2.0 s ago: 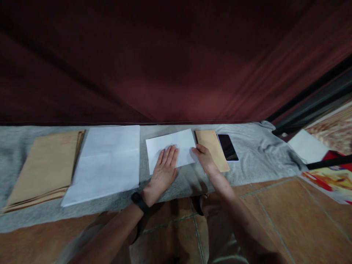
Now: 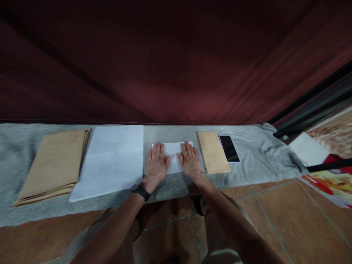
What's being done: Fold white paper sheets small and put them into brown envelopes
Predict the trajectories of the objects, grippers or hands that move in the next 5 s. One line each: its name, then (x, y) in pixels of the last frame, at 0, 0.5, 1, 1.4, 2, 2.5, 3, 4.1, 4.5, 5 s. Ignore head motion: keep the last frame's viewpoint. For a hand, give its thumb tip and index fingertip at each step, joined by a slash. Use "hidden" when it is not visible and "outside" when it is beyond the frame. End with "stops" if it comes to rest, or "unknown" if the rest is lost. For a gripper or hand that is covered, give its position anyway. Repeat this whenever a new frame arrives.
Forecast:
folded white paper sheet: (174, 157) (174, 157) (172, 156) (164, 135) (177, 159) (177, 162) stops
left hand: (170, 157)/(162, 145) (161, 158)/(156, 148) (158, 155)/(150, 143) (152, 144)/(152, 139) (178, 180)/(183, 179) (175, 184)/(179, 173) (167, 181)/(174, 172) (162, 181)/(171, 173) (157, 181)/(168, 174) (176, 172)/(179, 160)
right hand: (179, 155)/(182, 145) (183, 156)/(187, 146) (183, 156)/(185, 146) (190, 146)/(193, 135) (177, 155)/(173, 149) (176, 159)/(173, 150) (183, 155)/(179, 148) (195, 173)/(182, 165) (191, 174)/(184, 173) (192, 181)/(180, 170)

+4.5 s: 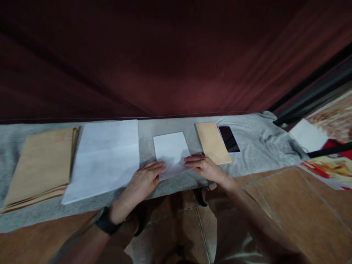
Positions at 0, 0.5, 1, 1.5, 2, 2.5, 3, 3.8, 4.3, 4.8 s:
folded white paper sheet: (172, 154) (173, 155) (173, 157) (172, 156) (172, 156) (172, 151) (172, 148) (170, 147) stops
left hand: (155, 176)/(167, 169) (174, 166)/(178, 154) (176, 158)/(178, 146) (171, 150)/(168, 138) (172, 172)/(174, 157) (164, 169)/(167, 167) (161, 159)/(157, 167) (160, 155)/(157, 162) (162, 155)/(158, 163) (160, 151)/(156, 161)
right hand: (191, 168)/(183, 167) (192, 174)/(179, 164) (190, 175)/(179, 165) (189, 175)/(179, 165) (190, 170)/(181, 165) (188, 160)/(185, 160) (185, 152)/(187, 151) (183, 148)/(185, 146) (183, 146)/(185, 145) (182, 143)/(186, 143)

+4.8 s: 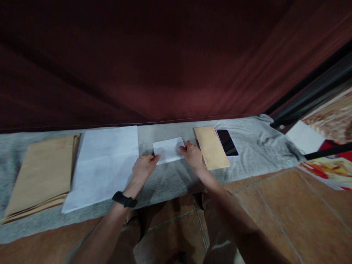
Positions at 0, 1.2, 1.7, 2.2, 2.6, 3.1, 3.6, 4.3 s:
left hand: (159, 157)/(156, 167) (158, 157)/(156, 166) (159, 155)/(156, 165) (159, 156)/(156, 166) (159, 155)/(156, 166) (158, 155)/(156, 161) (158, 155)/(153, 160) (174, 163)/(169, 150)
right hand: (181, 148)/(185, 147) (183, 145)/(185, 146) (183, 145)/(186, 145) (177, 147)/(178, 141) (168, 156)/(169, 146) (169, 156)/(170, 146) (169, 157)/(171, 146) (174, 156)/(174, 146)

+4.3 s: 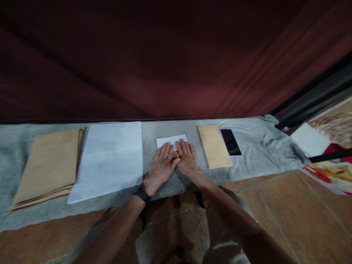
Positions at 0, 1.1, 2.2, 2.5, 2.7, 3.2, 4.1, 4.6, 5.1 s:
left hand: (177, 160)/(172, 147) (169, 150)/(170, 139) (181, 166)/(176, 151) (183, 171)/(179, 154) (183, 171)/(178, 155) (181, 171)/(176, 155) (172, 164)/(166, 152) (171, 159)/(169, 151) (166, 153)/(168, 149)
right hand: (177, 153)/(177, 143) (172, 147)/(170, 139) (180, 148)/(180, 139) (184, 148)/(185, 138) (186, 147)/(187, 138) (176, 154)/(174, 144) (188, 149)/(188, 143) (189, 148)/(188, 147) (191, 139)/(188, 141)

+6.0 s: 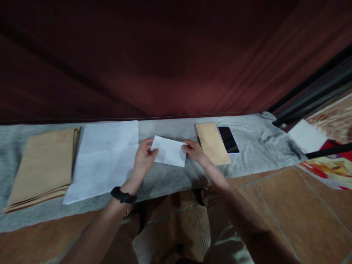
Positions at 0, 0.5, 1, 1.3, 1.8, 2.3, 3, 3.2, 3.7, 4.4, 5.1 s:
left hand: (157, 150)/(154, 141) (156, 155)/(151, 143) (158, 154)/(158, 146) (178, 160)/(173, 146) (173, 159)/(165, 147) (165, 158)/(157, 147) (177, 160)/(174, 147) (172, 158)/(167, 146) (168, 159)/(165, 146) (164, 162)/(157, 149) (186, 178)/(185, 162)
right hand: (183, 147)/(180, 147) (182, 146)/(179, 139) (168, 162)/(167, 149) (174, 162)/(170, 150) (178, 158)/(178, 146) (182, 158)/(183, 146) (183, 157)/(183, 146) (184, 157)/(184, 146) (173, 161)/(171, 149) (182, 157)/(182, 145) (185, 155)/(182, 145)

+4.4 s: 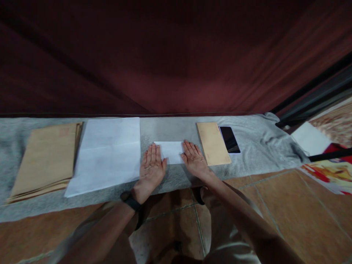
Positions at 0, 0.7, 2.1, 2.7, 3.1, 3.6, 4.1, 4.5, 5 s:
left hand: (165, 160)/(158, 146) (186, 177)/(186, 160) (190, 182)/(188, 168) (176, 162)/(174, 149) (167, 156)/(161, 143) (165, 155)/(160, 143) (162, 157)/(156, 146) (160, 155)/(156, 145) (159, 155)/(152, 143)
right hand: (183, 155)/(183, 144) (186, 153)/(183, 144) (173, 152)/(170, 143) (176, 148)/(175, 139) (181, 147)/(181, 137) (174, 164)/(175, 151) (179, 163)/(181, 149) (174, 165)/(177, 151) (173, 165)/(176, 151)

